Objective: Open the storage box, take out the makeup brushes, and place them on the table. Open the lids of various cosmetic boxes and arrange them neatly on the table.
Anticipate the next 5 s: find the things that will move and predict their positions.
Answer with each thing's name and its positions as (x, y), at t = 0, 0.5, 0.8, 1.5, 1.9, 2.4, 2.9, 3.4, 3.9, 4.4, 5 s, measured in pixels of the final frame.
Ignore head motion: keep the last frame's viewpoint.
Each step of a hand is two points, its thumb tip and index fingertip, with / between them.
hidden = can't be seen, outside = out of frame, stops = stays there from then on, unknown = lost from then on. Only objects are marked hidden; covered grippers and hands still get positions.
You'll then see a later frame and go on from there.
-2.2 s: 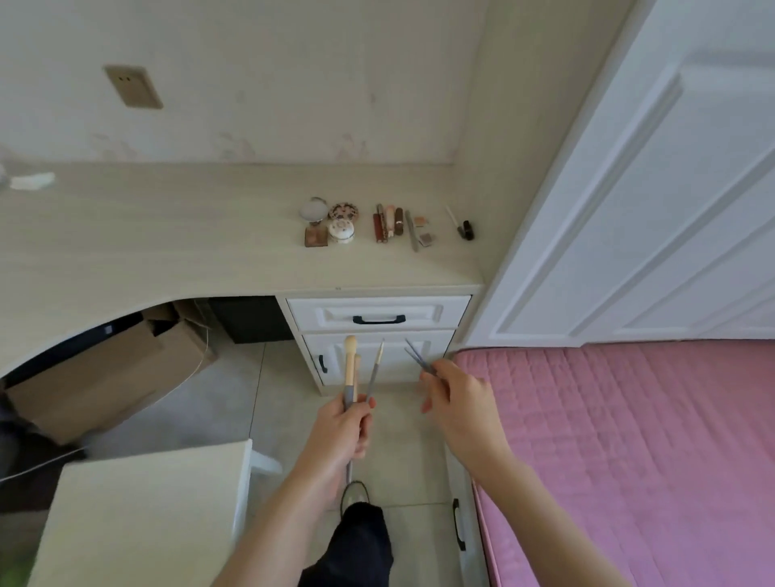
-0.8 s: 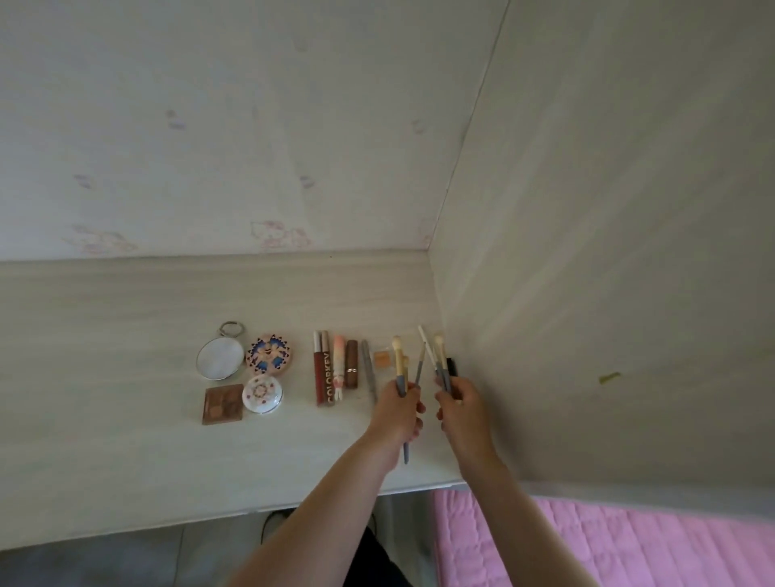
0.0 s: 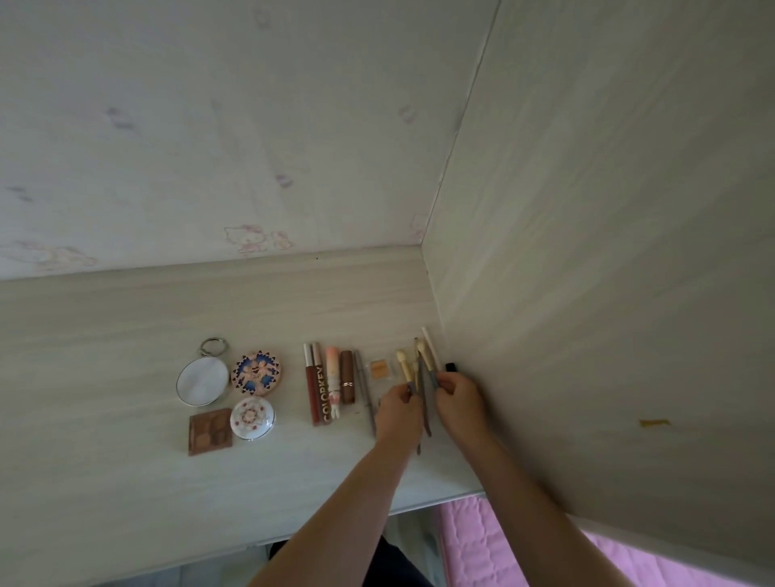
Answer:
silver-rimmed white round compact with ring: (202, 380) (202, 380) (202, 380) (202, 380) (202, 380) (198, 380) (176, 374) outside outside outside outside
left hand: (413, 400)/(428, 398) (385, 401)/(389, 382) (338, 396)/(343, 379) (169, 379)/(184, 364) (141, 392)/(154, 376) (184, 382)/(181, 384) (157, 377)/(163, 365) outside/(10, 385) outside outside outside
right hand: (439, 391)/(431, 377) (431, 394)/(424, 388) (390, 387)/(385, 370) (253, 378)/(259, 364) (198, 389)/(216, 367) (189, 401)/(231, 364) (152, 398)/(205, 359) outside outside outside outside

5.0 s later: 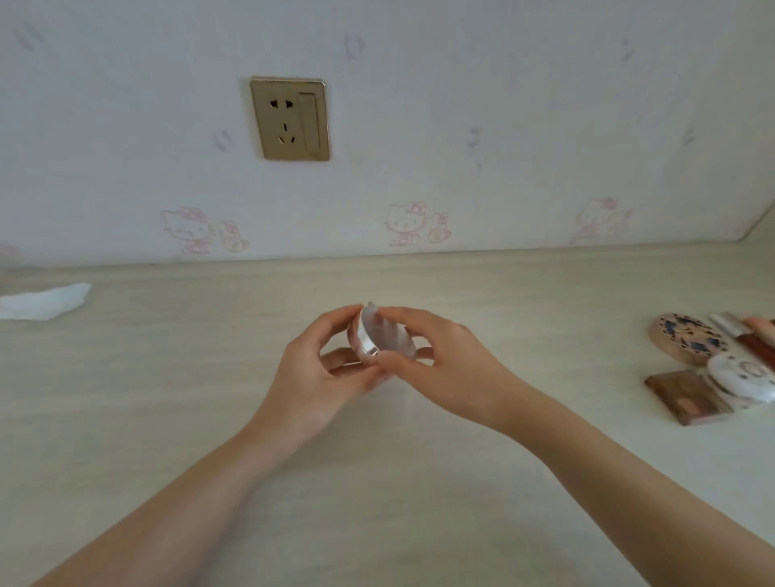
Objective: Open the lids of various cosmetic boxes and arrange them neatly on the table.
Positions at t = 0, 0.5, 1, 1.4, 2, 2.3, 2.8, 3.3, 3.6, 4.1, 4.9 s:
silver-rimmed white round compact with ring: (381, 338) (390, 425) (369, 379) (370, 387) (360, 393) (383, 398) (371, 402) (367, 407) (381, 425) (388, 430) (387, 417)
left hand: (393, 369)/(370, 309) (391, 492)/(372, 395) (370, 414)/(365, 354) (368, 428)/(367, 356) (357, 441)/(348, 371) (372, 451)/(364, 371) (382, 454)/(363, 351) (383, 463)/(377, 364) (395, 486)/(378, 367) (385, 481)/(350, 390) (372, 474)/(380, 459)
right hand: (375, 351)/(374, 308) (423, 470)/(381, 404) (371, 425)/(365, 358) (365, 444)/(352, 349) (364, 440)/(336, 351) (384, 445)/(350, 360) (381, 401)/(355, 378) (393, 401)/(364, 379) (404, 426)/(378, 402) (410, 437)/(395, 409) (396, 380)/(381, 365)

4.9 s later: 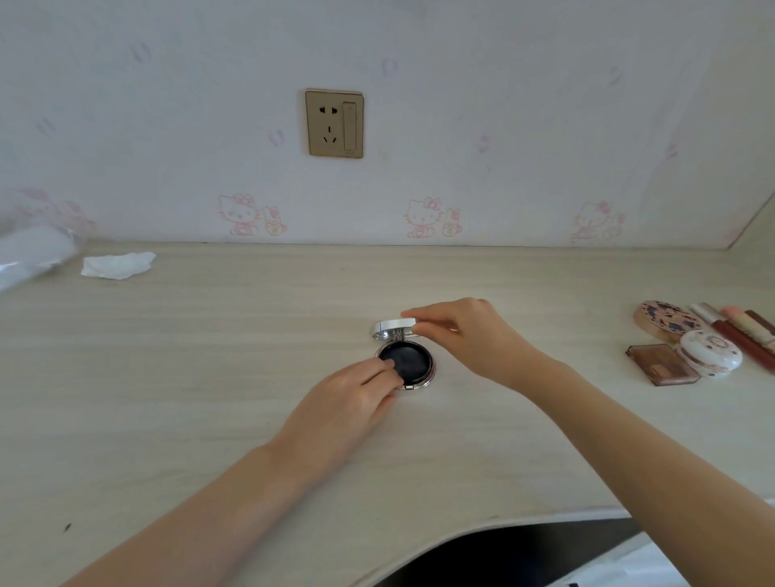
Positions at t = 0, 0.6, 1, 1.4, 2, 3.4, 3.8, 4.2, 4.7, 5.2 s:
silver-rimmed white round compact with ring: (404, 356) (400, 353) (400, 353) (396, 344) (366, 289) (344, 277) stops
rose-gold round compact with blue pattern: (668, 321) (668, 321) (668, 321) (668, 321) (668, 321) (668, 321) (668, 321) (668, 321) (664, 314) (668, 270)
left hand: (391, 398)/(398, 387) (386, 392)/(396, 373) (384, 377)/(381, 355) (386, 365)/(383, 335) (353, 308)/(354, 288) (328, 304)/(328, 271) (445, 312)/(448, 287) (606, 329)/(602, 308) (679, 325)/(642, 309) (672, 271)/(657, 261)
right hand: (414, 325)/(401, 315) (418, 318)/(410, 293) (419, 367)/(424, 340) (399, 367)/(401, 332) (371, 306)/(371, 283) (381, 298)/(374, 263) (524, 314)/(514, 283) (670, 314)/(657, 296) (677, 308)/(698, 319) (686, 260)/(682, 287)

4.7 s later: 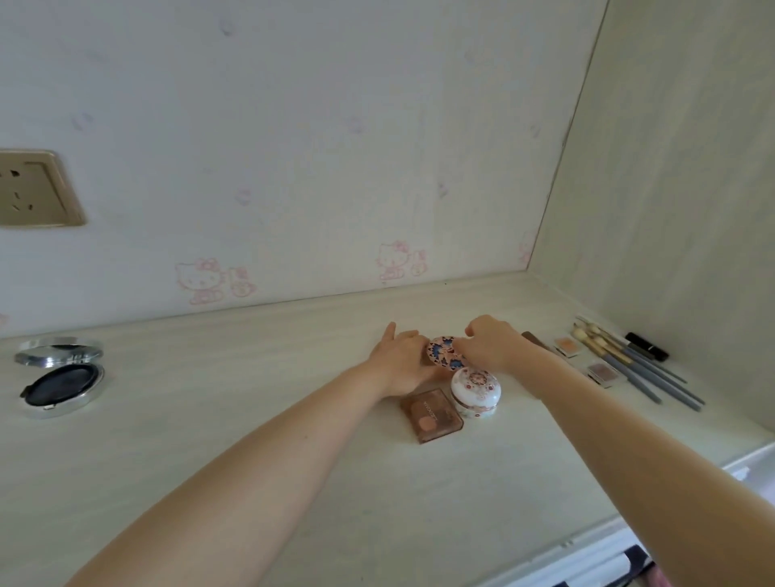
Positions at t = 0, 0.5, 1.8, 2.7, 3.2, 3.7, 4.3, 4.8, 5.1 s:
rose-gold round compact with blue pattern: (447, 352) (427, 311) (38, 466) (47, 502) (33, 486) (68, 480) (101, 466) (105, 456) (107, 456)
left hand: (455, 364)/(434, 347) (425, 312)/(421, 301) (10, 524)/(46, 440) (44, 567)/(65, 475) (21, 550)/(44, 450) (67, 538)/(30, 438) (64, 525)/(83, 488) (56, 508)/(83, 471) (59, 504)/(87, 470)
right hand: (458, 344)/(474, 352) (442, 298)/(443, 326) (55, 501)/(56, 450) outside/(4, 495) (31, 499)/(14, 458) (73, 449)/(76, 451) (85, 426)/(87, 430) (99, 406)/(84, 409) (96, 403)/(88, 409)

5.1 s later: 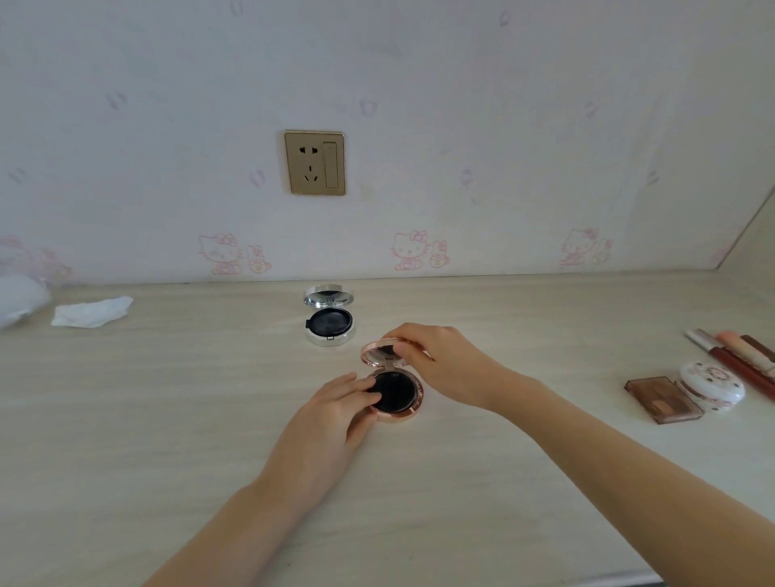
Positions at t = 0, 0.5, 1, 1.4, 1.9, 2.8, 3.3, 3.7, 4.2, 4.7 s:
rose-gold round compact with blue pattern: (394, 382) (393, 382) (393, 378) (394, 339) (384, 315) stops
small white ornate round compact: (711, 386) (711, 386) (711, 386) (711, 386) (711, 386) (711, 386) (711, 386) (711, 386) (722, 383) (696, 349)
left hand: (371, 411)/(382, 390) (380, 416)/(381, 376) (377, 404)/(383, 379) (370, 391)/(377, 369) (365, 376)/(379, 350) (370, 378)/(386, 348) (498, 361)/(511, 338) (663, 382)/(659, 351) (717, 389)/(696, 365) (692, 354)/(658, 319)
right hand: (398, 340)/(382, 344) (422, 367)/(422, 331) (389, 410)/(418, 335) (390, 359)/(416, 306) (384, 334)/(403, 290) (412, 332)/(423, 291) (550, 342)/(547, 303) (708, 377)/(697, 346) (714, 391)/(715, 355) (697, 359)/(697, 322)

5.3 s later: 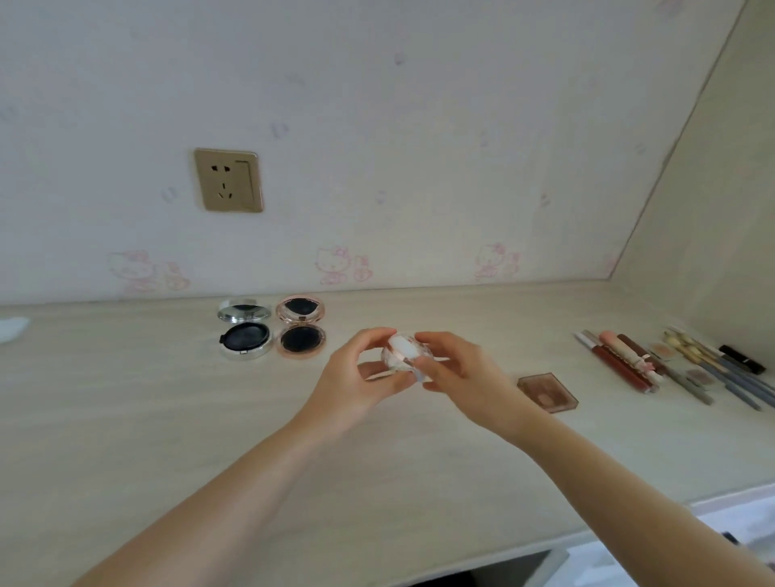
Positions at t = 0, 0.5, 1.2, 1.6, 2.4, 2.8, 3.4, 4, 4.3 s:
small white ornate round compact: (407, 356) (302, 383) (303, 396) (300, 391) (311, 402) (314, 407) (313, 407) (314, 403) (328, 394)
left hand: (416, 375)/(400, 335) (314, 404)/(302, 356) (311, 427)/(306, 377) (304, 421)/(299, 374) (316, 447)/(306, 397) (318, 450)/(307, 401) (318, 448)/(308, 403) (315, 435)/(310, 401) (332, 423)/(324, 388)
right hand: (414, 356)/(411, 336) (301, 402)/(311, 366) (298, 409)/(300, 373) (315, 372)/(301, 349) (316, 359)/(310, 361) (314, 364)/(309, 370) (317, 365)/(305, 352) (317, 430)/(332, 369) (330, 419)/(342, 361)

